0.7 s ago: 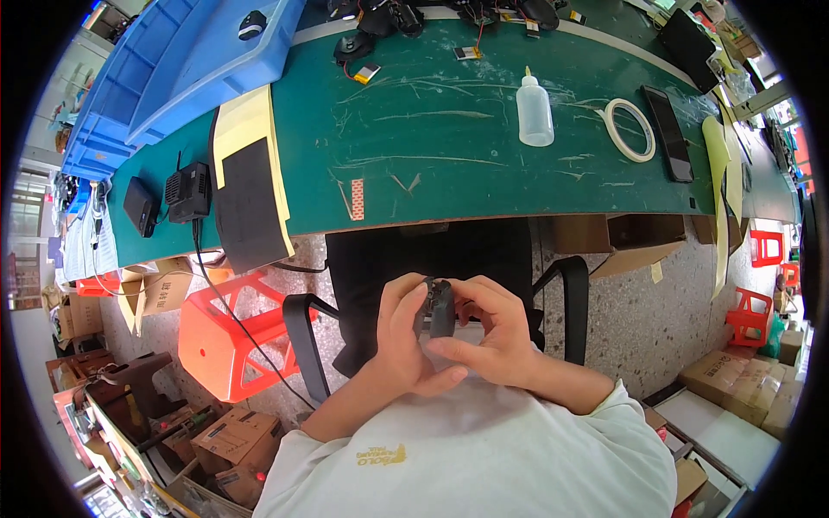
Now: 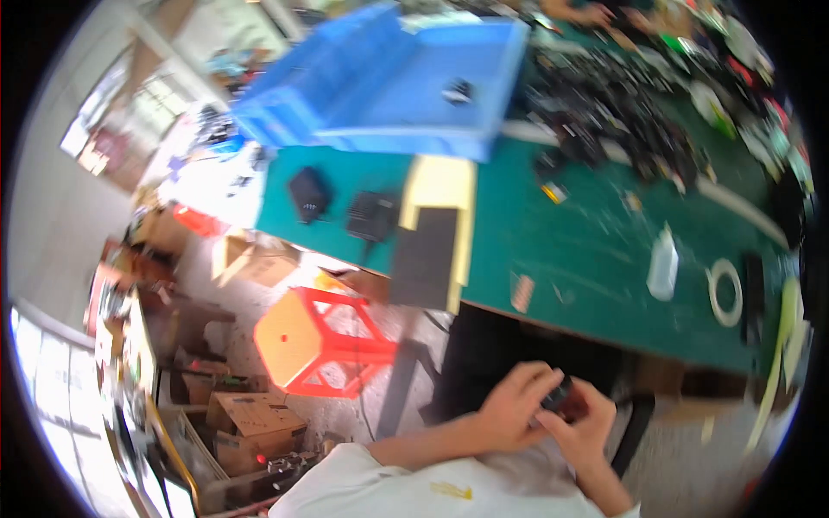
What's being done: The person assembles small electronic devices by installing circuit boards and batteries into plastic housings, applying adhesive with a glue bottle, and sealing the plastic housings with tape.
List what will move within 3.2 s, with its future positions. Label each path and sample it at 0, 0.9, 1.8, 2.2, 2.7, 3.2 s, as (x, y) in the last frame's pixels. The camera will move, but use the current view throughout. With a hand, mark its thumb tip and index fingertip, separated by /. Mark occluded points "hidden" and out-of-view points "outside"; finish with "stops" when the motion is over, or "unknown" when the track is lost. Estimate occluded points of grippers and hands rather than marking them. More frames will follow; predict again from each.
black plastic device housing: (556, 394) (545, 380) (538, 401) (536, 381) (537, 388) (540, 410)
left hand: (551, 421)/(560, 373) (549, 396)/(545, 358) (543, 424)/(557, 385) (548, 400)/(546, 361) (543, 407)/(554, 369) (542, 428)/(556, 387)
right hand: (542, 414)/(564, 385) (531, 394)/(551, 374) (543, 411)/(551, 372) (532, 410)/(556, 392) (534, 417)/(548, 407) (558, 436)/(571, 388)

